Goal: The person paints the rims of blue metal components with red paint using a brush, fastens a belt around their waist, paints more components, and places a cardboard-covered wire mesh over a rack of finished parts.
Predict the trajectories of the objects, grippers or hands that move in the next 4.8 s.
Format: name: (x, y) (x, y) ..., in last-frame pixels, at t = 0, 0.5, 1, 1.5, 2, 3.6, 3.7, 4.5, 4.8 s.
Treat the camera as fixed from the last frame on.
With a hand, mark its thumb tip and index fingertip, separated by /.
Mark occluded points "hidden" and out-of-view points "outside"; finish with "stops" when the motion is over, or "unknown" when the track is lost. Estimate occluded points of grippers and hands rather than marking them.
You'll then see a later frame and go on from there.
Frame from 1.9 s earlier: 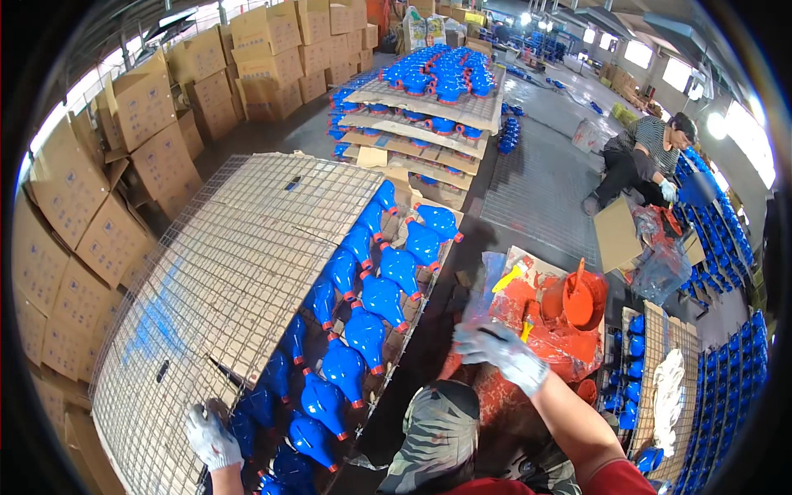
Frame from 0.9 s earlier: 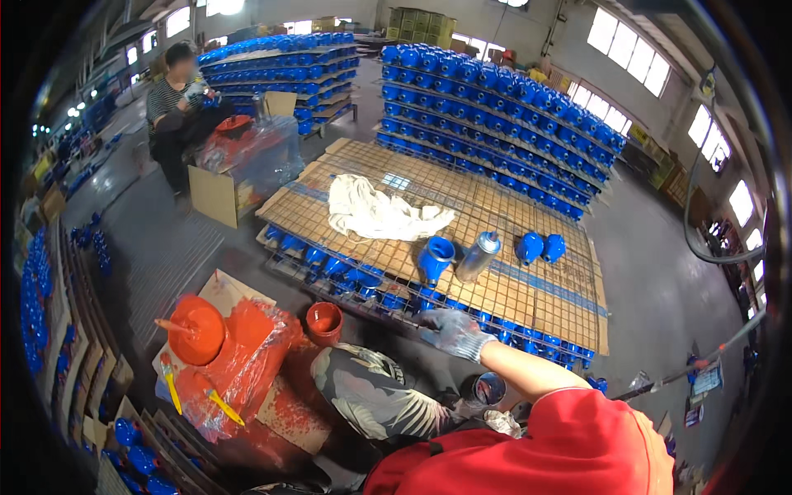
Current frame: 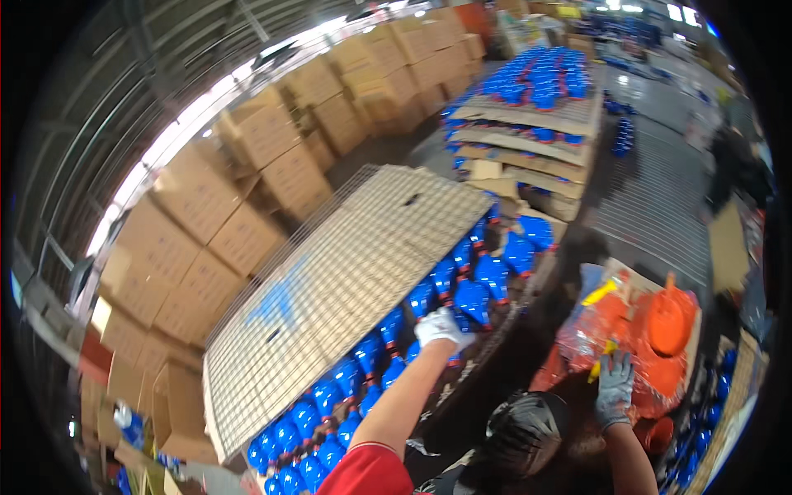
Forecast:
yellow-handled paintbrush: (605, 355) (601, 358) (595, 362) (713, 393) (702, 394) (694, 403) (692, 403) (674, 393) (661, 403)
blue metal valve body: hidden (408, 317) (472, 322) (615, 387) (625, 416) (614, 407) (616, 406) (609, 381) (605, 380)
left hand: (475, 336)/(443, 315) (402, 301)/(412, 300) (455, 296)/(496, 285) (609, 410)/(616, 355) (607, 435)/(641, 393) (622, 396)/(626, 383) (623, 394)/(627, 383) (617, 385)/(606, 359) (610, 373)/(607, 357)
right hand: (603, 380)/(606, 357) (591, 342)/(593, 340) (596, 357)/(596, 355) (708, 397)/(711, 382) (690, 392)/(689, 389) (676, 409)/(684, 398) (675, 410)/(682, 399) (658, 396)/(669, 380) (644, 405)/(657, 386)

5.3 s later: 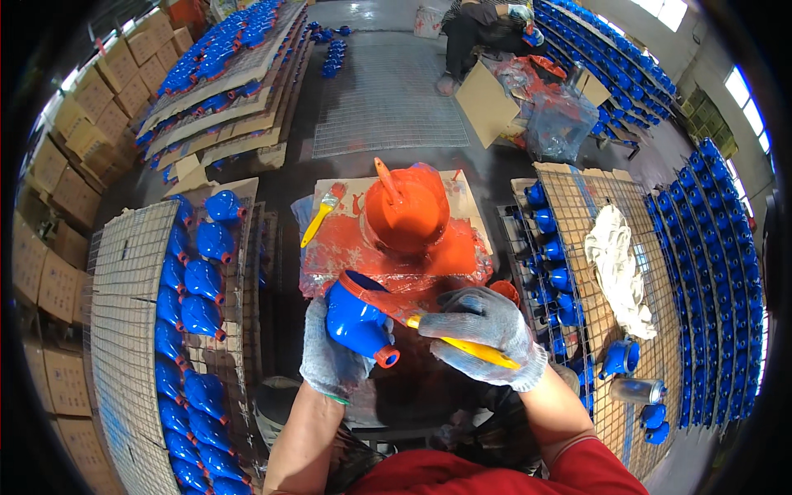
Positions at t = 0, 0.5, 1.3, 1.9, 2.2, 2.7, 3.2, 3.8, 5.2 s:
yellow-handled paintbrush: (439, 332) (462, 309) (454, 307) (482, 273) (499, 281) (473, 314) (512, 283) (490, 282) (145, 346)
blue metal valve body: (360, 319) (333, 314) (349, 316) (308, 344) (319, 313) (376, 317) (215, 340) (191, 346) hidden
wire mesh with cardboard sheet: (129, 346) (129, 346) (129, 346) (129, 346) (129, 346) (129, 346) (129, 346) (129, 346) (115, 362)
left hand: (315, 296)/(361, 282) (291, 300)/(358, 292) (315, 295)/(383, 297) (303, 314)/(370, 326) (275, 305)/(348, 290) (336, 298)/(399, 299) (169, 355)/(217, 318) (210, 349)/(173, 350) outside/(177, 491)
right hand: (436, 344)/(426, 325) (457, 328)/(452, 304) (453, 332)/(443, 310) (474, 294)/(476, 271) (489, 299)/(494, 277) (469, 337)/(461, 312) (497, 296)/(500, 279) (479, 295)/(483, 276) (158, 361)/(153, 356)

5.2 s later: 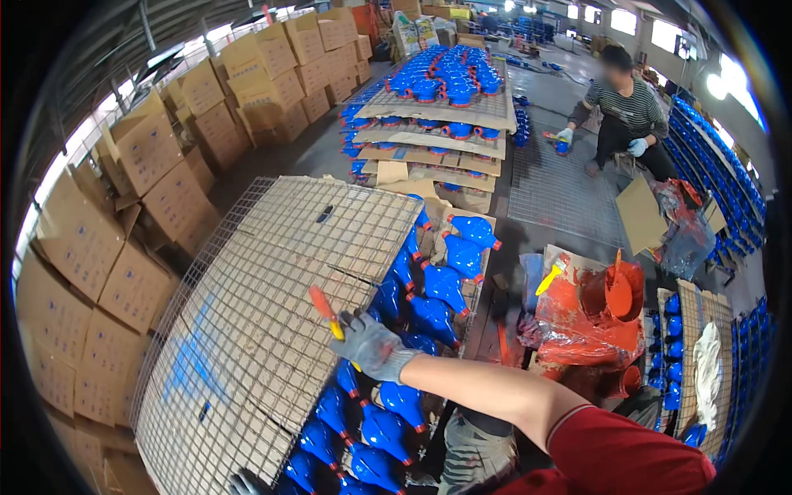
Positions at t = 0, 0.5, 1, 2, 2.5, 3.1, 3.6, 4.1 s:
yellow-handled paintbrush: (334, 324) (344, 313) (369, 310) (433, 314) (513, 328) (624, 378) (638, 407) (661, 417)
wire mesh with cardboard sheet: (266, 322) (290, 307) (327, 309) (351, 401) (320, 435) (336, 396) (454, 283) (454, 283)
left hand: (257, 486)/(239, 471) outside/(249, 490) outside outside outside/(360, 483) (388, 432)/(374, 407) (374, 439)/(361, 407) (399, 413)/(383, 390)
right hand: (348, 347)/(339, 338) (355, 333)/(351, 330) (389, 332)/(385, 328) (444, 346)/(433, 339) (503, 363)/(498, 345) (604, 399)/(613, 384) (617, 423)/(630, 408) (649, 422)/(658, 414)

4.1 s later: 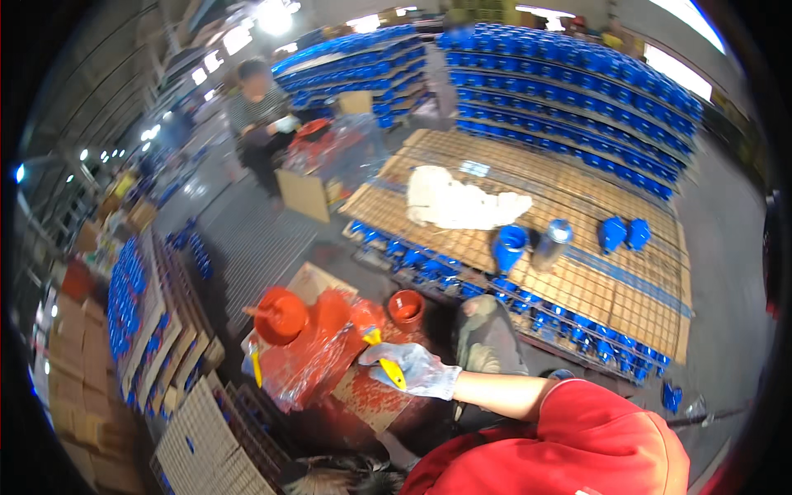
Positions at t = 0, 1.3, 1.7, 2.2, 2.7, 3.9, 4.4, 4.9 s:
yellow-handled paintbrush: (381, 354) (497, 235) (312, 292) (294, 304) (306, 299) (312, 274) (309, 301) (298, 347)
blue metal valve body: (509, 247) (483, 252) (282, 332) (211, 399) (235, 388) (292, 364) (310, 364) (278, 361)
left hand: outside (377, 339)/(378, 342) (262, 331)/(295, 308) (205, 412)/(212, 380) (247, 380)/(236, 372) (329, 387)/(271, 363) (340, 387)/(288, 361) (302, 371)/(274, 365)
right hand: (374, 373)/(367, 363) (490, 246)/(485, 236) (311, 328)/(303, 310) (290, 309)/(292, 306) (294, 308)/(300, 302) (303, 284)/(299, 275) (296, 322)/(291, 308) (299, 365)/(277, 346)

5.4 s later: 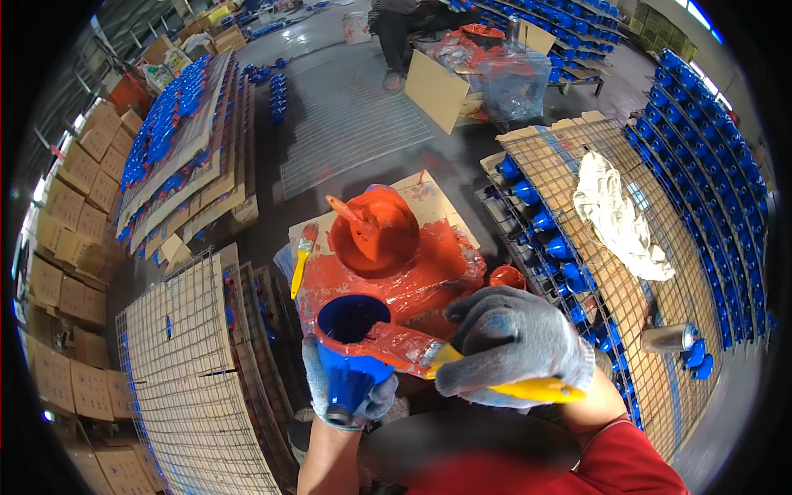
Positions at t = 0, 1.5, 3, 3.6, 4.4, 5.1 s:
yellow-handled paintbrush: (455, 366) (477, 324) (471, 273) (483, 314) (502, 302) (492, 307)
blue metal valve body: (354, 353) (411, 352) (451, 367) (415, 364) (422, 350) (412, 360)
left hand: (305, 336)/(372, 323) (418, 361)/(391, 321) (455, 388)/(453, 345) (410, 364)/(403, 325) (428, 372)/(403, 321) (407, 357)/(395, 320)
right hand: (464, 388)/(442, 380) (445, 336)/(453, 320) (459, 286)/(473, 283) (460, 331)/(463, 315) (477, 320)/(479, 303) (468, 327)/(475, 309)

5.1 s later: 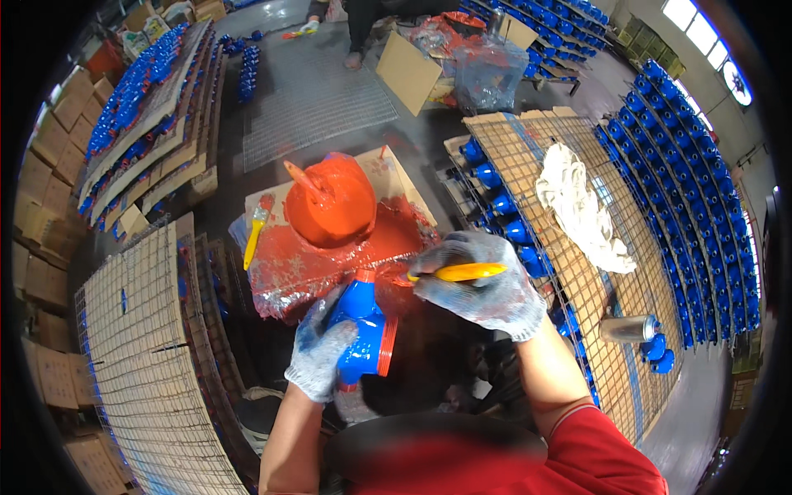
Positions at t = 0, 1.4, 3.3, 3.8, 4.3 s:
yellow-handled paintbrush: (445, 273) (526, 326) (514, 355) (445, 349) (671, 363)
blue metal valve body: (361, 332) (312, 367) (223, 394) hidden hidden
left hand: (356, 327)/(345, 289) (269, 337)/(341, 320) (181, 407)/(209, 358) (111, 299)/(86, 279) unknown
right hand: (420, 294)/(427, 275) (545, 329)/(531, 302) (524, 364)/(527, 342) (431, 359)/(426, 339) (654, 361)/(666, 345)

